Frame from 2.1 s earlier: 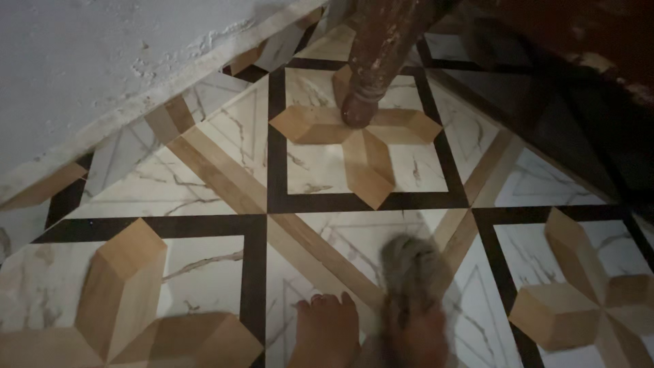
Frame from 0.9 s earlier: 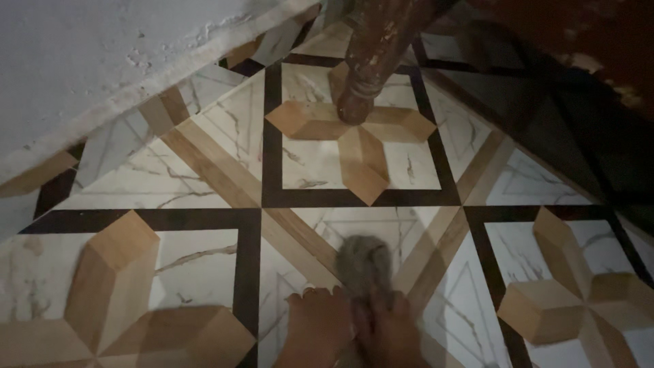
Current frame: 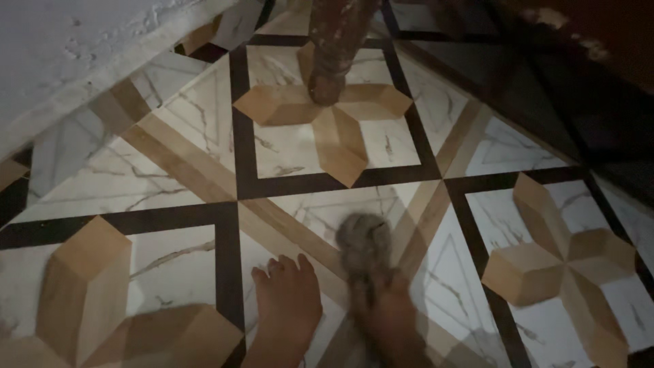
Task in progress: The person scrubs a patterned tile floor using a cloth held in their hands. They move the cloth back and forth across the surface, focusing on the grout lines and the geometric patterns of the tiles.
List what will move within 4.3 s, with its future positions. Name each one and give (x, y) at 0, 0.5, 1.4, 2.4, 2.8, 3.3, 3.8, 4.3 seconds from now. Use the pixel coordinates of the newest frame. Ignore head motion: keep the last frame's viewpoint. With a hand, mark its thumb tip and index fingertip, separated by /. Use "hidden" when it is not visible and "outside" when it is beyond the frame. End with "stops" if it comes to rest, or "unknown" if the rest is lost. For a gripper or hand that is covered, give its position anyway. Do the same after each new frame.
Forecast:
grey cleaning cloth: (365, 251) (333, 216) (327, 253) (336, 246) (279, 235) (303, 188) (214, 272) (270, 180)
left hand: (305, 289)/(297, 255) (304, 292)/(293, 253) (307, 288)/(296, 272) (315, 276)/(296, 245) (307, 287)/(292, 258) (291, 301)/(269, 277) (285, 300)/(274, 283) (283, 297)/(266, 276)
right hand: (358, 286)/(372, 263) (337, 247)/(347, 224) (316, 305)/(331, 269) (322, 286)/(335, 265) (279, 295)/(287, 269) (293, 217)/(312, 196) (252, 288)/(252, 269) (271, 209)/(286, 186)

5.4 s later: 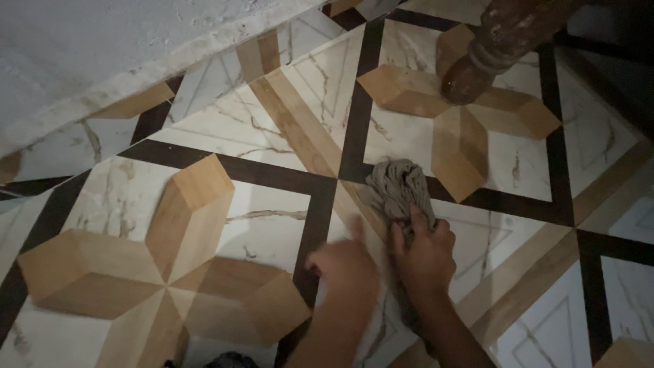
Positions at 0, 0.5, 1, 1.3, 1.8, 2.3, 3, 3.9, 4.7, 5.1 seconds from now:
grey cleaning cloth: (403, 196) (351, 241) (356, 243) (364, 254) (482, 234) (417, 273) (533, 253) (442, 232) (450, 260) (466, 230)
left hand: (364, 267)/(352, 222) (371, 310)/(356, 312) (374, 325)/(351, 300) (387, 332)/(367, 313) (400, 321)/(384, 309) (406, 316)/(392, 306) (393, 323)/(388, 319) (409, 290)/(393, 227) (410, 290)/(393, 240) (409, 290)/(394, 239)
right hand: (393, 230)/(415, 208) (375, 284)/(376, 248) (372, 282)/(373, 244) (374, 296)/(386, 266) (466, 266)/(489, 252) (411, 311)/(426, 289) (510, 273)/(535, 275) (436, 264)/(453, 243) (437, 294)/(458, 272) (457, 257)/(478, 246)

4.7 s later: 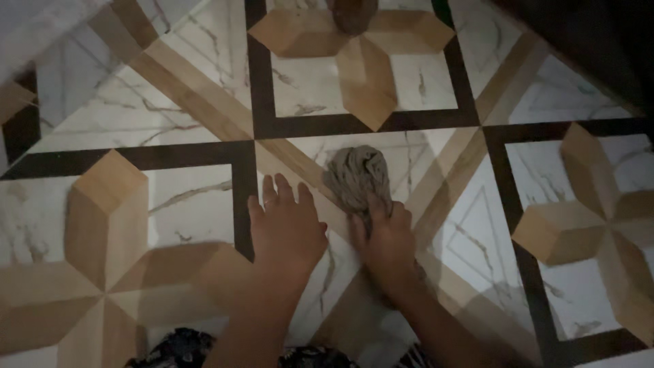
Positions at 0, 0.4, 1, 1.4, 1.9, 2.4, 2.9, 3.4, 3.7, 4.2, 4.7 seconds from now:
grey cleaning cloth: (362, 186) (375, 153) (366, 205) (367, 197) (365, 188) (361, 204) (365, 180) (359, 190) (355, 211) (361, 158) (301, 203)
left hand: (323, 225)/(298, 183) (324, 225)/(300, 181) (310, 229)/(313, 178) (308, 239)/(305, 194) (336, 245)/(319, 199) (336, 244)/(316, 202) (339, 237)/(319, 196) (336, 235)/(316, 195) (327, 225)/(315, 210) (330, 230)/(319, 192) (328, 220)/(309, 200)
right hand: (355, 220)/(371, 195) (371, 181)/(389, 165) (357, 240)/(377, 216) (356, 236)/(377, 208) (359, 221)/(378, 198) (360, 242)/(374, 217) (367, 210)/(381, 188) (359, 226)/(373, 202) (351, 252)/(362, 223) (356, 186)/(371, 168) (332, 257)/(329, 233)

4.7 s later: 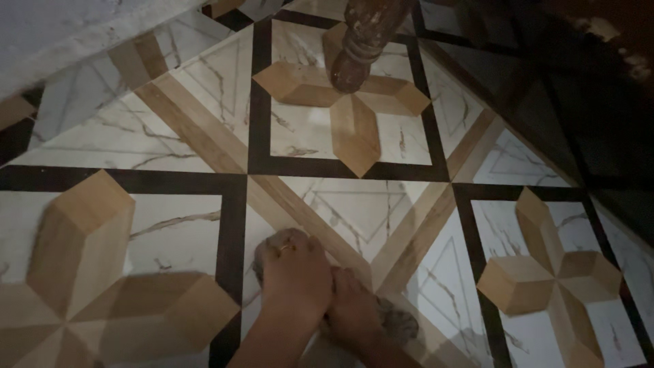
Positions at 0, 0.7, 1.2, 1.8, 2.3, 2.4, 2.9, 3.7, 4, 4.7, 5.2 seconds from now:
grey cleaning cloth: (291, 245) (338, 222) (336, 256) (339, 221) (330, 215) (337, 212) (256, 69) (130, 69) (149, 75) (357, 227) (277, 161)
left hand: (323, 270)/(304, 245) (324, 271)/(309, 243) (322, 275)/(307, 252) (322, 269)/(309, 245) (337, 250)/(328, 230) (337, 241)/(330, 227) (275, 100)/(261, 84) (128, 92)/(128, 70) (170, 111)/(157, 109) (349, 257)/(344, 242) (287, 193)/(287, 171)
right hand: (318, 306)/(318, 280) (334, 265)/(349, 239) (333, 296)/(344, 266) (339, 253)/(346, 227) (353, 252)/(357, 229) (351, 245)/(355, 225) (354, 230)/(357, 220) (346, 228)/(349, 216) (330, 212)/(336, 191) (382, 271)/(396, 255) (381, 267)/(404, 249)

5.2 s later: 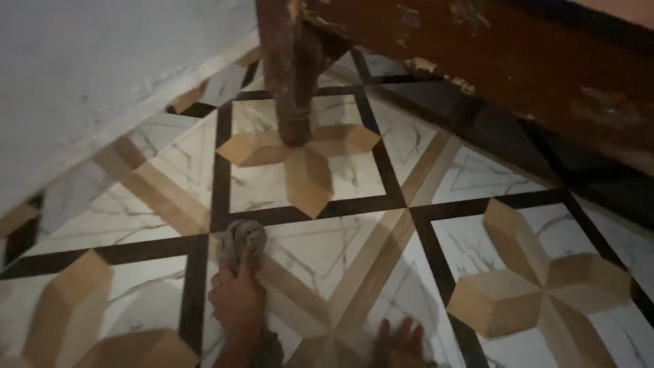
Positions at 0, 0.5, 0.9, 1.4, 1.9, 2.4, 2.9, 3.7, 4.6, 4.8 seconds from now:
grey cleaning cloth: (242, 249) (378, 283) (291, 256) (484, 318) (309, 253) (401, 308) (333, 275) (357, 280) (363, 302) (371, 311)
left hand: (255, 277)/(254, 256) (369, 310)/(378, 297) (302, 281)/(300, 266) (456, 342)/(471, 324) (317, 288)/(317, 276) (379, 336)/(382, 320) (331, 320)/(324, 297) (344, 320)/(355, 304) (343, 336)/(354, 323) (347, 340)/(353, 327)
right hand: (375, 333)/(395, 308) (376, 349)/(399, 312) outside/(435, 342) outside/(436, 349) outside/(432, 340) outside/(442, 348) (420, 350)/(431, 338) outside/(436, 340) outside/(442, 345) outside/(443, 341)

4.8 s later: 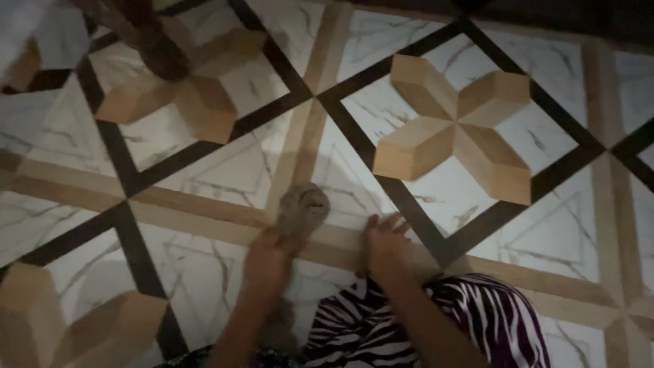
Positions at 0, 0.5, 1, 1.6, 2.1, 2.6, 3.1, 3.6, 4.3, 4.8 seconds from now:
grey cleaning cloth: (300, 217) (241, 203) (288, 217) (253, 226) (257, 213) (249, 210) (160, 202) (222, 219) (253, 228) (182, 232)
left hand: (288, 250)/(292, 237) (252, 239)/(253, 223) (276, 249)/(282, 234) (237, 291)/(231, 247) (262, 257)/(249, 226) (236, 255)/(235, 222) (157, 236)/(147, 209) (219, 260)/(228, 250) (251, 273)/(251, 266) (194, 268)/(191, 249)
right hand: (364, 272)/(379, 215) (360, 274)/(374, 215) (374, 247)/(382, 211) (367, 275)/(383, 217) (372, 267)/(385, 218) (308, 285)/(293, 238) (252, 304)/(234, 239) (258, 303)/(236, 240) (264, 281)/(264, 237) (338, 287)/(370, 224)

